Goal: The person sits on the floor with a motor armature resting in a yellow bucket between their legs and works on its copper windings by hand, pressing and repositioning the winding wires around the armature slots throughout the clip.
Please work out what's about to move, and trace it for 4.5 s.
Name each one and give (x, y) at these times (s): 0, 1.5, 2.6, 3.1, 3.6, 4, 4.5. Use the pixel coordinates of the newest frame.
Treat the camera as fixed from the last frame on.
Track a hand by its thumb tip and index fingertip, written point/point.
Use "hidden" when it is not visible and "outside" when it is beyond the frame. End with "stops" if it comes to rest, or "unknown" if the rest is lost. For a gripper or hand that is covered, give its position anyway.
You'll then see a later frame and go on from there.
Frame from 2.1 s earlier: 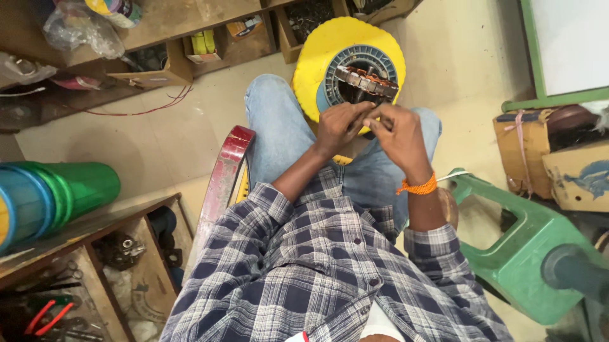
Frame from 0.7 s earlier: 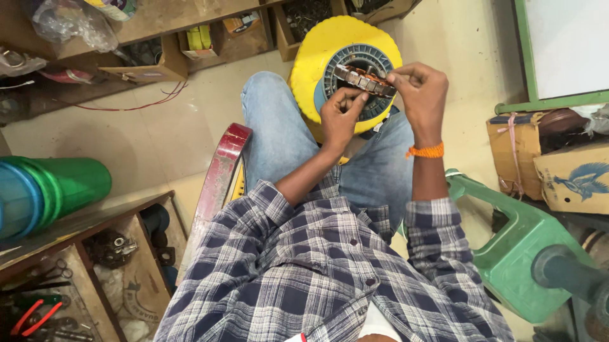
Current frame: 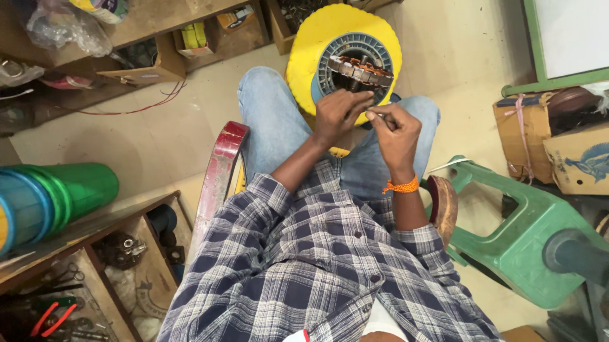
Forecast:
small dark wire-guide tool: (385, 120) (385, 117) (399, 99) (402, 110) (406, 58) (397, 101) (381, 116)
left hand: (370, 104)/(370, 92) (370, 104)/(369, 96) (367, 92)/(363, 86) (354, 88)/(352, 85) (362, 83)/(361, 86) (361, 85)/(360, 88) (365, 102)/(364, 88)
right hand: (370, 113)/(373, 111) (372, 111)/(375, 107) (382, 95)/(385, 93) (385, 104)/(390, 102) (389, 53)/(391, 51) (383, 95)/(386, 94) (368, 110)/(370, 107)

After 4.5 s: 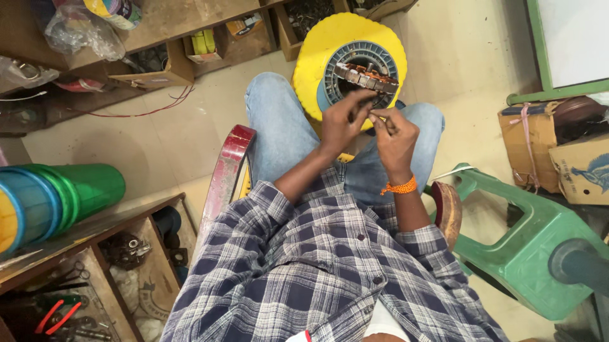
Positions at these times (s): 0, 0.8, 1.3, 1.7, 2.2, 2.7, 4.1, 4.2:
small dark wire-guide tool: (385, 123) (403, 65) (394, 110) (408, 114) (406, 69) (388, 112) (387, 120) (386, 124)
left hand: (370, 108)/(369, 95) (366, 88)/(366, 91) (371, 108)/(371, 93) (368, 98)/(365, 94) (367, 89)/(367, 91) (369, 98)/(366, 91) (369, 110)/(373, 97) (370, 111)/(373, 98)
right hand: (373, 116)/(375, 113) (387, 62)/(388, 59) (382, 103)/(385, 101) (390, 106)/(396, 104) (389, 64)/(392, 63) (376, 106)/(379, 106) (374, 113)/(377, 112) (373, 117)/(376, 115)

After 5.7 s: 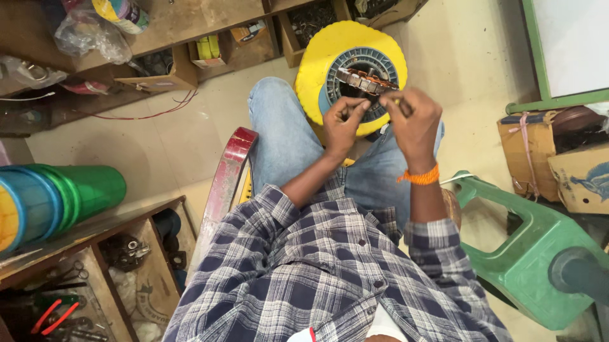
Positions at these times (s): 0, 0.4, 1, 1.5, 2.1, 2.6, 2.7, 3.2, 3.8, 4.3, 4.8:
small dark wire-guide tool: (402, 105) (407, 79) (388, 125) (396, 82) (394, 116) (402, 119) (402, 99) (412, 99) (395, 128) (408, 77) (389, 125)
left hand: (366, 104)/(366, 102) (367, 96)/(367, 98) (371, 115)/(378, 100) (367, 102)/(368, 104) (366, 98)/(367, 101) (370, 110)/(370, 101) (366, 103)/(366, 99) (366, 96)/(367, 98) (366, 107)/(366, 101) (368, 93)/(368, 95) (370, 114)/(373, 101)
right hand: (385, 102)/(389, 98) (392, 72)/(395, 73) (377, 118)/(379, 116) (380, 77)/(385, 73) (381, 111)/(385, 108) (387, 113)/(391, 109) (387, 97)/(391, 93) (397, 95)/(400, 94) (381, 122)/(384, 118) (391, 70)/(393, 70) (375, 117)/(378, 115)

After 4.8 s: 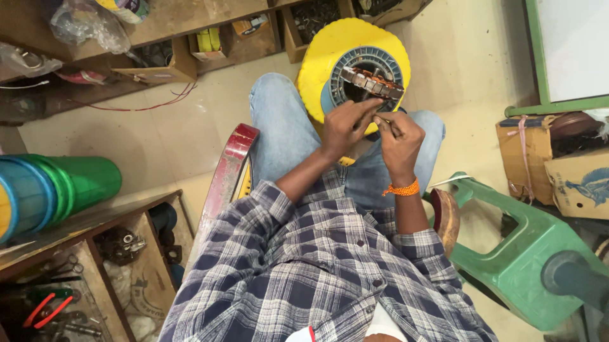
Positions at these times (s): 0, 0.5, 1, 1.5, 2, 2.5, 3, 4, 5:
small dark wire-guide tool: (391, 125) (394, 93) (405, 72) (412, 104) (399, 126) (400, 72) (404, 106) (397, 71) (392, 110)
left hand: (373, 114)/(376, 101) (368, 103)/(363, 103) (370, 94)/(366, 98) (371, 97)/(367, 99) (380, 112)/(376, 105) (367, 97)/(367, 97) (372, 95)/(371, 97) (368, 98)/(367, 99) (366, 106)/(365, 94)
right hand: (377, 118)/(380, 115) (380, 89)/(386, 86) (390, 67)/(393, 69) (397, 98)/(399, 95) (385, 121)/(390, 119) (385, 67)/(389, 66) (391, 100)/(394, 98) (381, 64)/(382, 63) (377, 104)/(381, 100)

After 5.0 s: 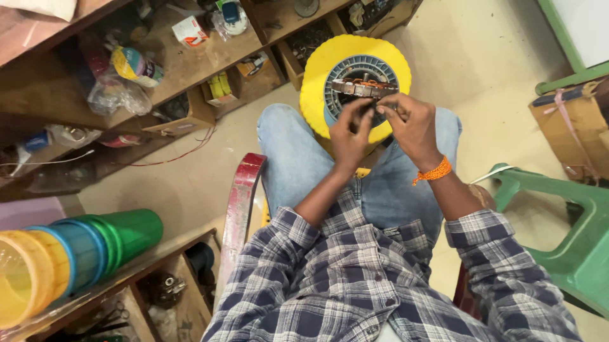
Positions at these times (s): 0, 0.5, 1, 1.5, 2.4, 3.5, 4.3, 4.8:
small dark wire-guide tool: (397, 111) (406, 106) (392, 62) (405, 106) (384, 118) (390, 80) (401, 115) (399, 126)
left hand: (371, 113)/(367, 102) (360, 105)/(358, 102) (362, 97)/(362, 102) (363, 101)/(362, 104) (342, 104)/(355, 79) (362, 108)/(358, 108) (360, 123)/(373, 107) (371, 113)/(366, 111)
right hand: (381, 108)/(384, 103) (390, 104)/(395, 101) (376, 62)/(379, 58) (386, 103)/(391, 98) (385, 118)/(370, 106) (374, 85)/(373, 84) (385, 110)/(388, 103) (384, 127)/(388, 122)

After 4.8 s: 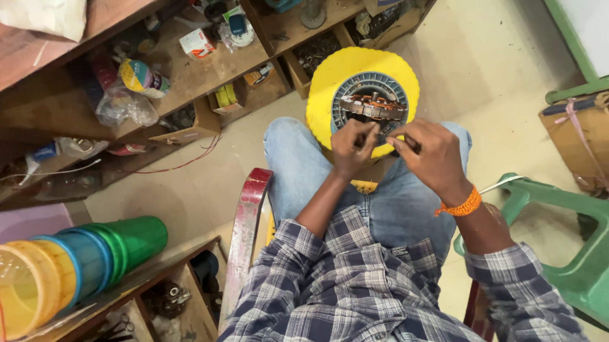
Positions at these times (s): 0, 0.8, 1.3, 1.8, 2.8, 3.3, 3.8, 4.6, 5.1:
motor armature with copper windings: (372, 108) (372, 108) (363, 110) (371, 133) stops
yellow plastic stool: (363, 102) (363, 102) (361, 107) (365, 123) stops
blue-grey ribbed plastic spool: (370, 108) (370, 108) (362, 114) (368, 133) (368, 128) stops
small dark wire-guide tool: (407, 142) (409, 122) (392, 136) (396, 157) (393, 164) (405, 172) (424, 156) (424, 153) (416, 175)
left hand: (378, 126)/(373, 124) (356, 116)/(352, 116) (361, 51)/(349, 47) (361, 73)/(347, 62) (355, 139)/(367, 118) (374, 156)/(390, 148) (383, 152)/(377, 150) (378, 148)/(375, 150) (383, 156)/(378, 151)
right hand: (392, 142)/(396, 138) (395, 120)/(399, 116) (383, 133)/(382, 128) (383, 153)/(385, 148) (382, 155)/(381, 150) (388, 165)/(387, 161) (404, 154)/(408, 148) (408, 153)/(410, 147) (396, 168)/(398, 164)

